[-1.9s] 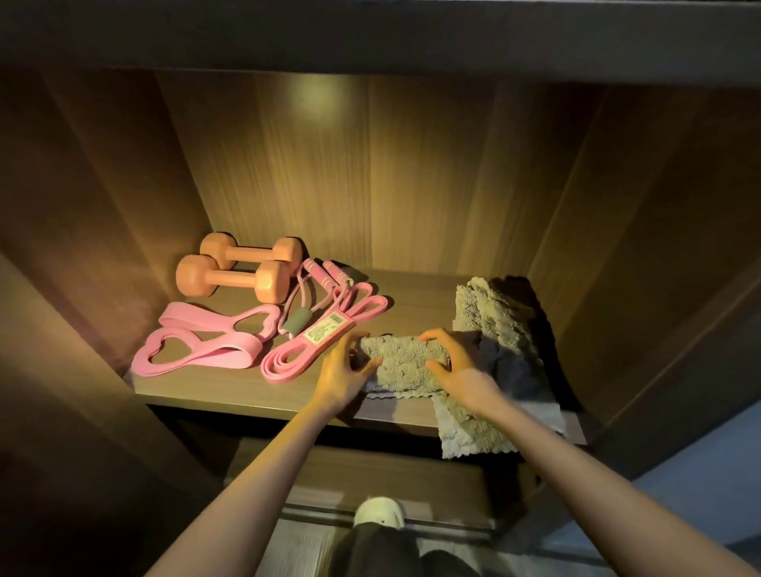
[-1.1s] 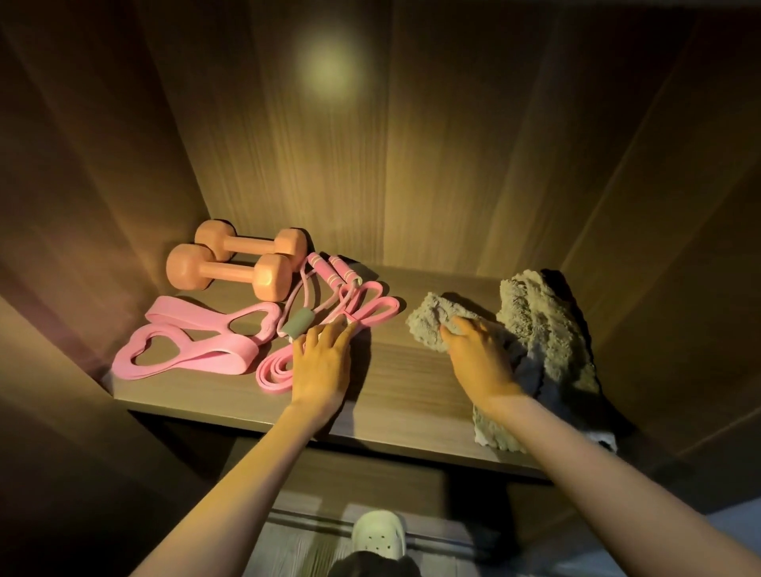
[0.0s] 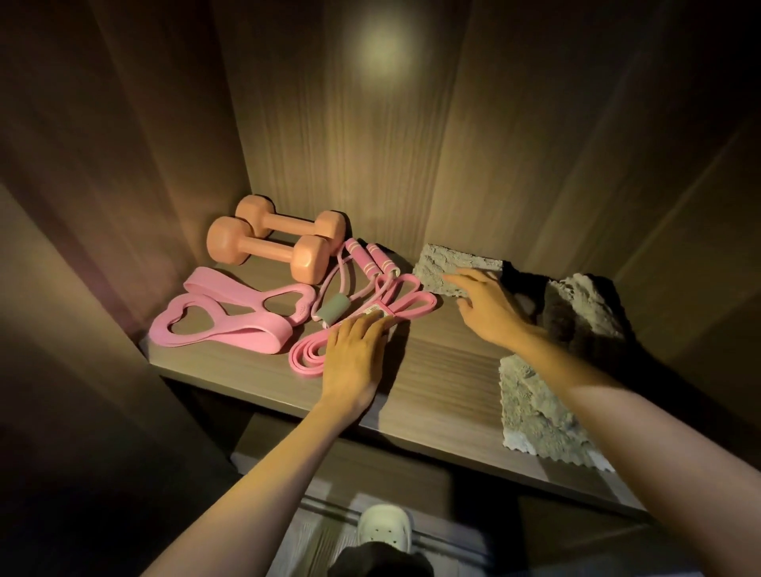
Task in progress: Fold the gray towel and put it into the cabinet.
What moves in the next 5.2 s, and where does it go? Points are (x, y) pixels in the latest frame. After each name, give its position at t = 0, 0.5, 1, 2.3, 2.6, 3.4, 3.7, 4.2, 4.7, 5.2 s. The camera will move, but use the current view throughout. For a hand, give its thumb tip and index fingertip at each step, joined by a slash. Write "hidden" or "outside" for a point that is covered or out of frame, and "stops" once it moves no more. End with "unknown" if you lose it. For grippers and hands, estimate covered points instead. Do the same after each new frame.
pink jump rope with gray weights: (356, 277) (357, 276) (369, 259) (296, 410) (264, 420) (334, 297) (352, 275) (322, 259) (310, 244) (271, 256)
left hand: (382, 338)/(388, 317) (343, 317)/(333, 300) (357, 239)/(354, 228) (234, 338)/(252, 339) (213, 340)/(232, 338) (229, 304)/(230, 291) (296, 300)/(284, 280) (303, 316)/(287, 287) (263, 293)/(267, 285) (260, 305)/(263, 305)
right hand: (463, 298)/(443, 272) (406, 367)/(394, 331) (434, 344)/(427, 311) (303, 384)/(325, 412) (189, 527)/(272, 447) (327, 324)/(330, 317) (351, 295)/(366, 292) (319, 273)/(331, 266) (307, 258)/(318, 251) (265, 269)/(273, 251)

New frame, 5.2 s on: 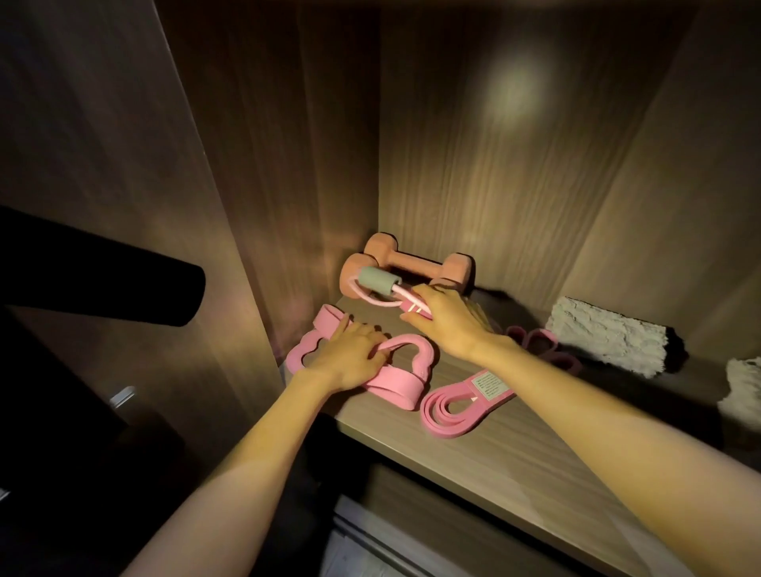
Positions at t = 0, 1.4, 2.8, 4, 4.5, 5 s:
gray textured towel: (608, 337) (608, 337) (608, 337) (608, 337) (608, 337) (592, 323)
pink jump rope with gray weights: (404, 297) (387, 322) (398, 324) stops
bundled pink resistance band: (490, 384) (490, 384) (475, 366) (488, 363) (465, 357) (465, 357)
left hand: (388, 346)/(387, 344) (357, 324)/(356, 295) (465, 435)/(474, 390) (553, 423)/(545, 367) (577, 401)/(582, 352) (586, 372)/(580, 334)
right hand: (402, 312)/(408, 293) (416, 353)/(405, 319) (485, 374)/(492, 344) (636, 418)/(622, 369) (643, 400)/(639, 353) (595, 377)/(605, 335)

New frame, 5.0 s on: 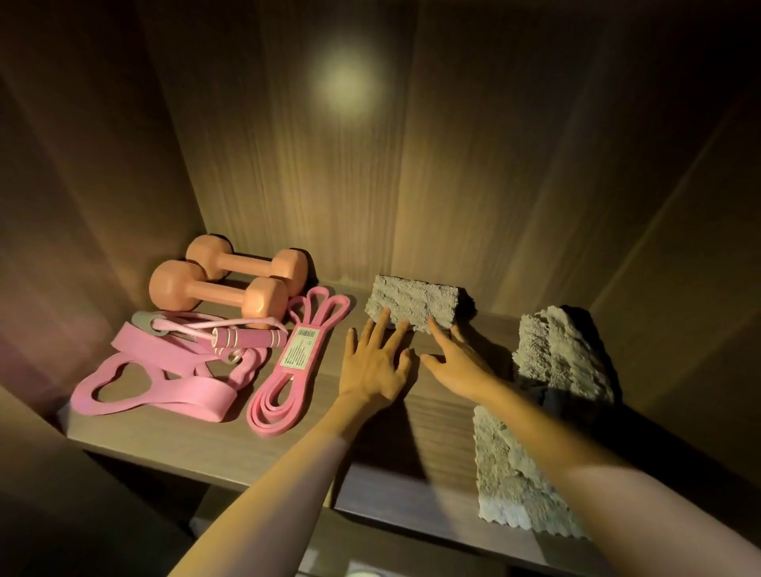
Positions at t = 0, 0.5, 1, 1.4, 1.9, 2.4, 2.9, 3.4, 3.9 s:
gray textured towel: (533, 473) (533, 473) (546, 495) (591, 554) outside outside outside (461, 470) outside
left hand: (407, 349)/(405, 314) (411, 385)/(413, 343) (447, 438)/(452, 386) (474, 426)/(471, 366) (590, 522)/(539, 379) outside (266, 425)/(278, 458) (279, 300)/(299, 295) (291, 521)/(303, 494)
right hand: (420, 352)/(427, 311) (513, 399)/(511, 363) (551, 470)/(555, 464) (620, 397)/(611, 377) (724, 462)/(676, 443) outside outside (683, 356)/(642, 329) outside

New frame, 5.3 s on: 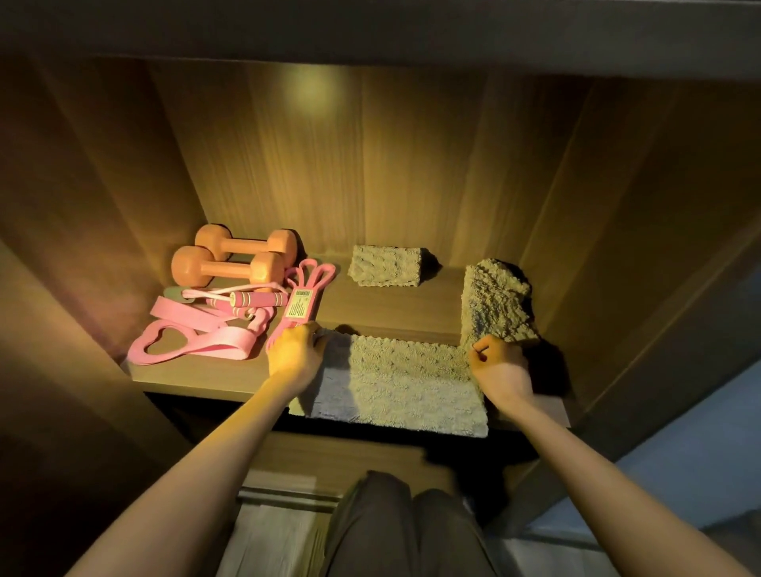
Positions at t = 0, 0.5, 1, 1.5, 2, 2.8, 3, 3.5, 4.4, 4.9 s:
gray textured towel: (392, 383) (393, 380) (371, 386) (404, 356) (402, 350) (411, 351) (413, 350) (414, 348) (410, 352) (409, 364)
left hand: (323, 335)/(319, 338) (347, 372)/(362, 359) (322, 394)/(340, 374) (384, 390)/(393, 365) (381, 384)/(391, 369) (367, 401)/(379, 384) (370, 378)/(370, 394) (375, 353)/(373, 368) (369, 390)/(392, 373) (382, 426)/(381, 389)
right hand: (475, 351)/(478, 363) (436, 388)/(433, 375) (418, 382)/(401, 362) (429, 336)/(395, 313) (421, 384)/(413, 364) (446, 385)/(438, 381) (449, 369)/(449, 380) (440, 369)/(454, 363) (455, 389)/(423, 367) (454, 423)/(431, 376)

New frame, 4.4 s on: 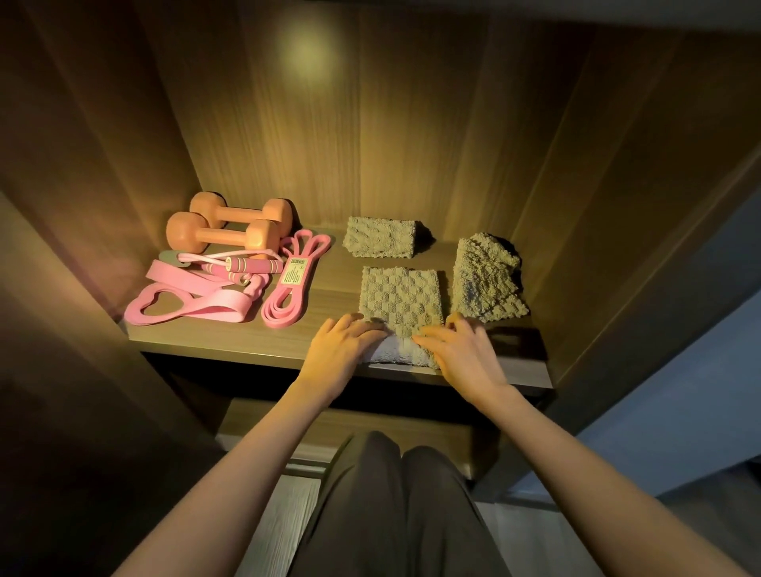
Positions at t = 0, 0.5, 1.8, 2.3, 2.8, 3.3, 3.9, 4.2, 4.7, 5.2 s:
gray textured towel: (401, 316) (399, 330) (399, 326) (397, 343) (398, 335) (392, 328) (381, 296) (371, 265) (366, 254) (374, 259)
left hand: (360, 352)/(383, 336) (372, 386)/(371, 351) (368, 328)/(373, 313) (356, 382)/(375, 346) (365, 320)/(346, 347) (367, 314)/(351, 340) (338, 329)/(336, 309) (349, 325)/(346, 305) stops
right hand: (443, 352)/(412, 331) (441, 383)/(420, 339) (450, 350)/(406, 315) (434, 377)/(413, 341) (427, 328)/(438, 327) (438, 337)/(397, 301) (404, 309)/(378, 290) (406, 281)/(368, 258) (399, 275)/(365, 249) (443, 295)/(443, 267)

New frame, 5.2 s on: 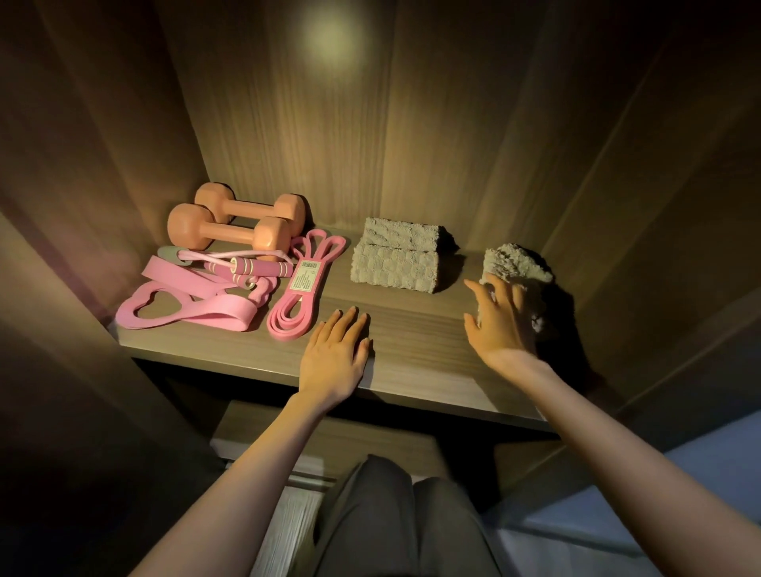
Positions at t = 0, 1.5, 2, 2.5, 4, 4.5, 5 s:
gray textured towel: (517, 285) (450, 377) (471, 382) (467, 350) (438, 399) (427, 382) (423, 380)
left hand: (368, 339)/(361, 316) (435, 361)/(433, 349) (434, 347)/(432, 339) (394, 329)/(384, 338) (347, 387)/(337, 392) (356, 333)/(333, 349) (362, 330)/(349, 330)
right hand: (470, 313)/(470, 282) (466, 406)/(463, 373) (505, 377)/(525, 369) (593, 307)/(580, 305) (542, 420)/(547, 435) (519, 367)/(517, 372) (499, 351)/(512, 357)

